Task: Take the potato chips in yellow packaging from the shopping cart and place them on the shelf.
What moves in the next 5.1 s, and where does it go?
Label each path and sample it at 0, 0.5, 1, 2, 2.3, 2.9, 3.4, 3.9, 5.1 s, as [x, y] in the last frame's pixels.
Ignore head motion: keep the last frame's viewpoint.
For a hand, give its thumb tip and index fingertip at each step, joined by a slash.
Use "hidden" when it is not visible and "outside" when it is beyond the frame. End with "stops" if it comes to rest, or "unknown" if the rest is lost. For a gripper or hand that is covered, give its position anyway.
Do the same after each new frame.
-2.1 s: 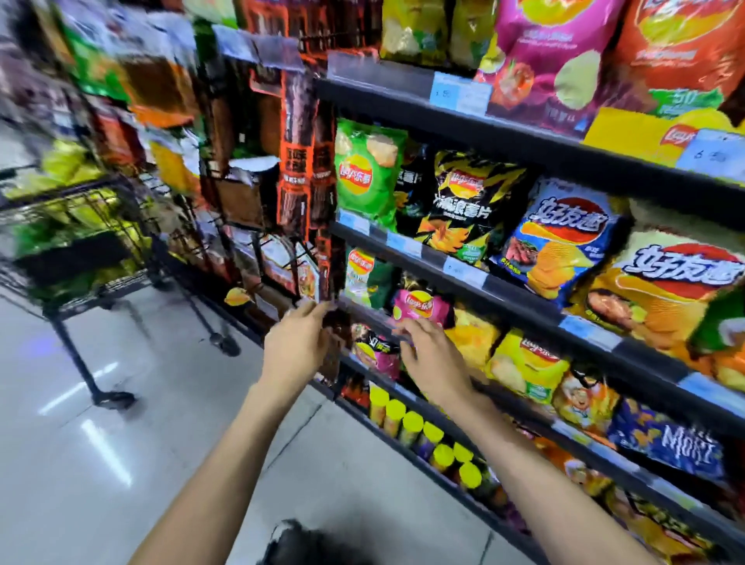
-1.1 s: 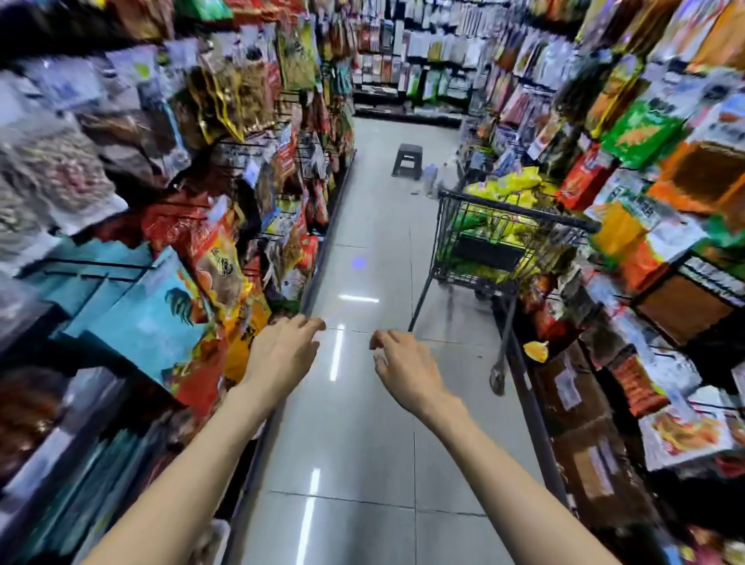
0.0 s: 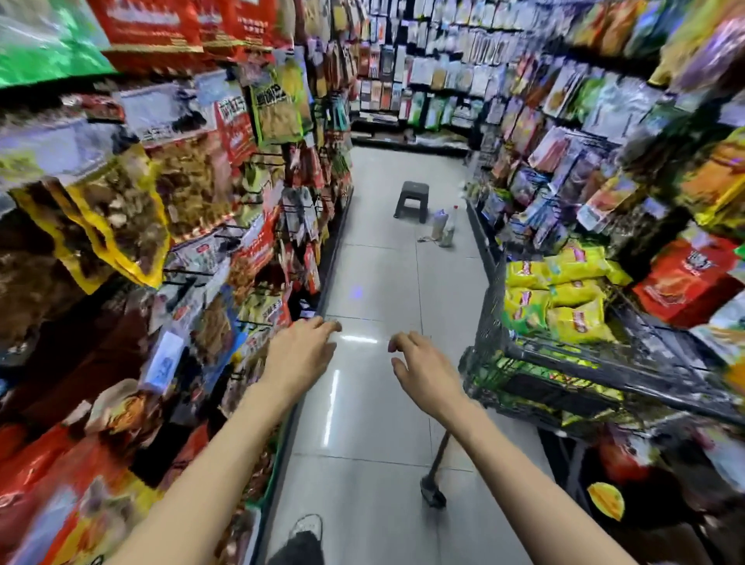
yellow Lay's chip bag: [579, 263] [579, 263] [579, 263] [579, 263] [579, 263] [579, 263] [579, 267] [582, 259] [469, 244]
left hand: [329, 353]/[334, 335] [365, 247]/[370, 240] [427, 215]/[432, 211] [508, 216]/[516, 219] [518, 235]/[528, 236] [555, 244]/[566, 245] [564, 260]/[569, 262] [563, 252]/[570, 258] [474, 244]/[485, 254]
right hand: [397, 356]/[393, 346] [407, 265]/[407, 261] [466, 222]/[467, 219] [524, 240]/[528, 241] [536, 255]/[540, 257] [574, 266]/[583, 271] [576, 267]/[584, 280] [582, 253]/[586, 269] [461, 239]/[453, 253]

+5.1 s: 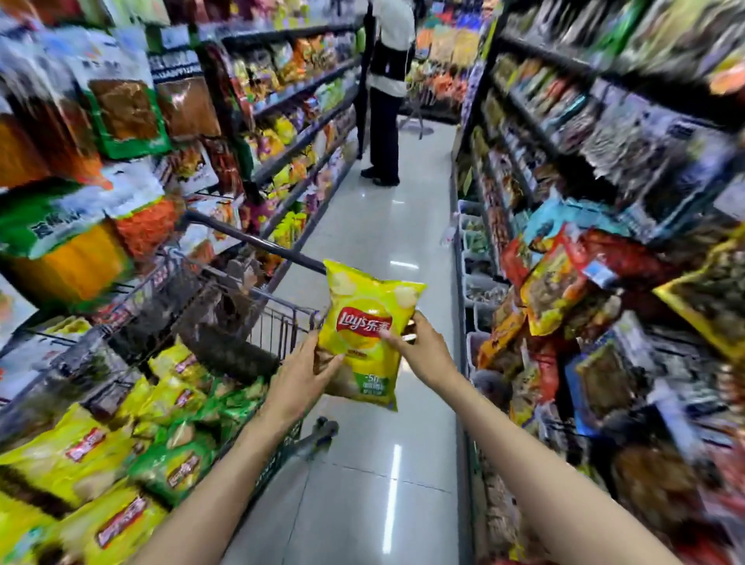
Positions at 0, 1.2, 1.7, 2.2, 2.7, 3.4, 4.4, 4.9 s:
yellow Lay's chip bag: [365, 333] [439, 165] [417, 130] [358, 99] [295, 30] outside outside outside
left hand: [342, 357]/[331, 344] [425, 169]/[420, 166] [412, 134]/[406, 129] [356, 104]/[345, 97] [297, 33]/[284, 29] outside/[233, 9] [183, 7]/outside [202, 12]/outside
right hand: [379, 331]/[394, 322] [448, 161]/[454, 157] [425, 126]/[427, 126] [362, 96]/[361, 98] [303, 19]/[300, 21] [247, 3]/outside [200, 15]/[195, 5] [220, 14]/[210, 5]

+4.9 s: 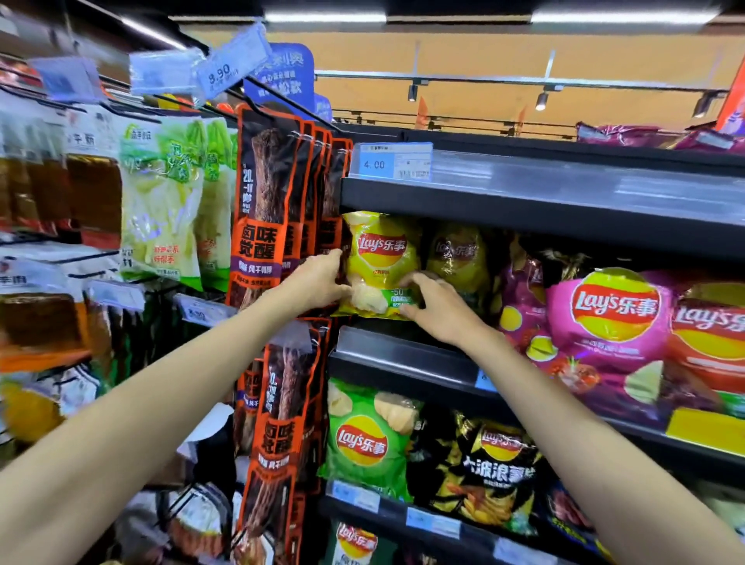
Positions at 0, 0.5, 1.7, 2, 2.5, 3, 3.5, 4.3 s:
left hand: [352, 290]/[336, 257] [220, 323]/[223, 298] unknown
right hand: [401, 307]/[401, 286] [280, 334]/[282, 315] unknown

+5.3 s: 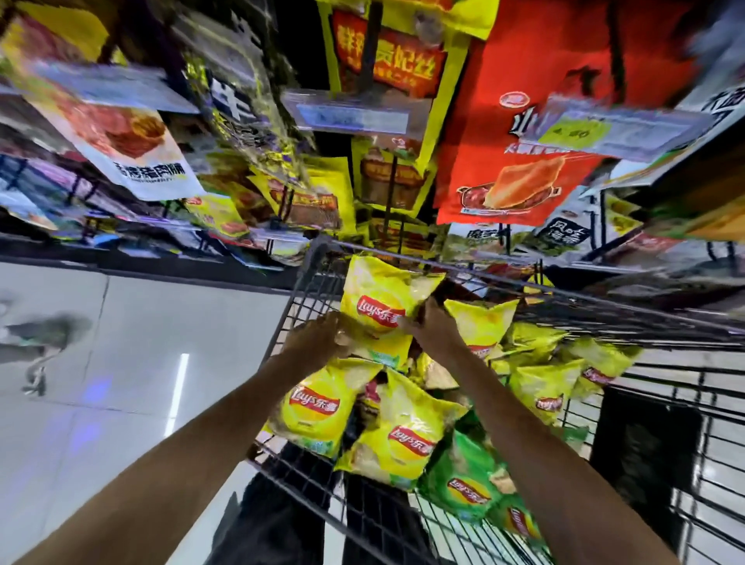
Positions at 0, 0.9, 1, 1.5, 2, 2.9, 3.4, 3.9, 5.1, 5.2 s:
yellow Lay's chip bag: [383, 310] [399, 313] [412, 318] outside hidden hidden hidden hidden hidden hidden
left hand: [351, 348]/[338, 321] [352, 336]/[344, 287] [360, 342]/[358, 285] outside/[610, 534] outside unknown
right hand: [398, 319]/[424, 311] [413, 341]/[455, 305] [429, 351]/[478, 315] outside unknown

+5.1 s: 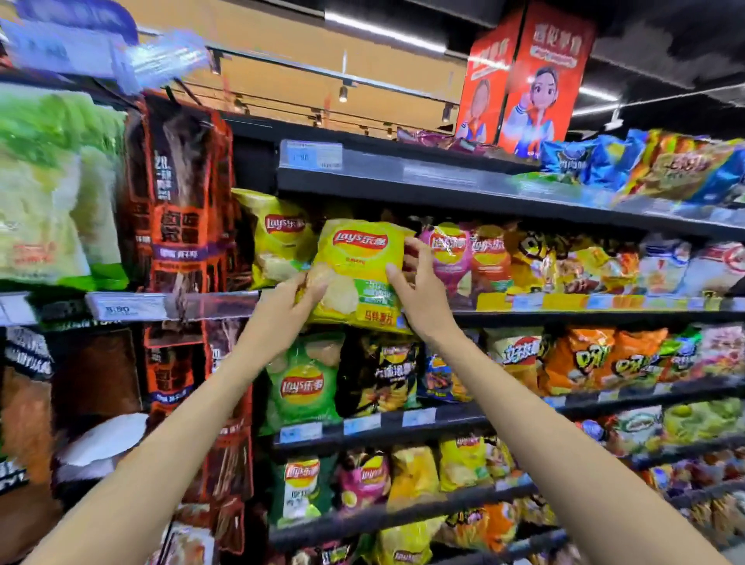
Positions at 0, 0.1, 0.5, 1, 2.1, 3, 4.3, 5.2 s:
yellow Lay's chip bag: [360, 275] [355, 261] [350, 246] [352, 234] [347, 239] [381, 245] hidden hidden
left hand: [323, 286]/[320, 282] [317, 267]/[314, 266] [313, 243]/[300, 244] [331, 255]/[315, 253] [329, 267]/[311, 255] [300, 326]/[298, 295] unknown
right hand: [390, 267]/[405, 241] [380, 257]/[392, 233] [356, 265]/[366, 223] [371, 263]/[364, 252] [350, 271]/[343, 241] [344, 312]/[335, 302] unknown

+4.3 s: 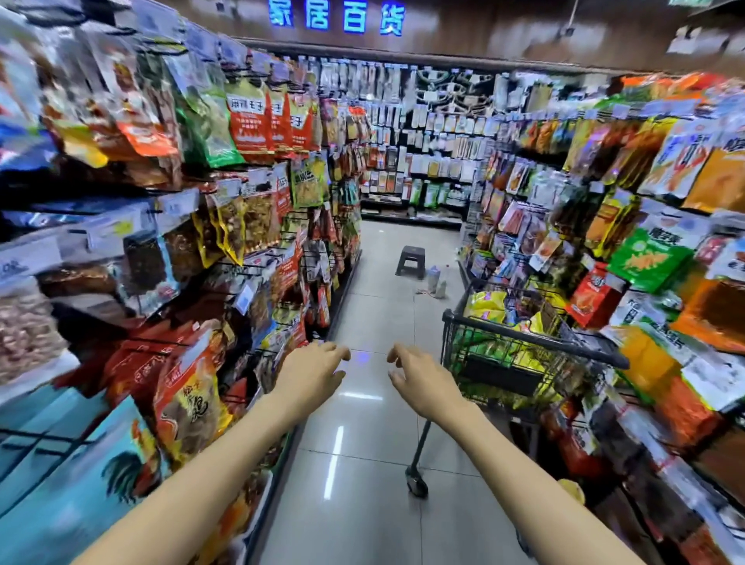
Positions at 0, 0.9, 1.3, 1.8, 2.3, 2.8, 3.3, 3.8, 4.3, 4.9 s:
yellow Lay's chip bag: [489, 302] [489, 302] [489, 302] [489, 302] [489, 302] [489, 302] [489, 302] [489, 302] [503, 295] [525, 276]
left hand: [345, 367]/[349, 351] [371, 272]/[372, 267] [373, 241]/[375, 238] [426, 240]/[429, 240] [467, 249]/[469, 251] [491, 257]/[494, 260] [484, 285]/[490, 287] [482, 297]/[488, 297] [496, 289]/[503, 291] [514, 274]/[531, 273]
right hand: [393, 366]/[392, 357] [397, 277]/[395, 274] [396, 247]/[396, 245] [445, 253]/[447, 252] [486, 266]/[489, 267] [503, 273]/[508, 275] [491, 293]/[496, 298] [487, 303]/[490, 313] [506, 300]/[516, 313] [527, 274]/[535, 287]

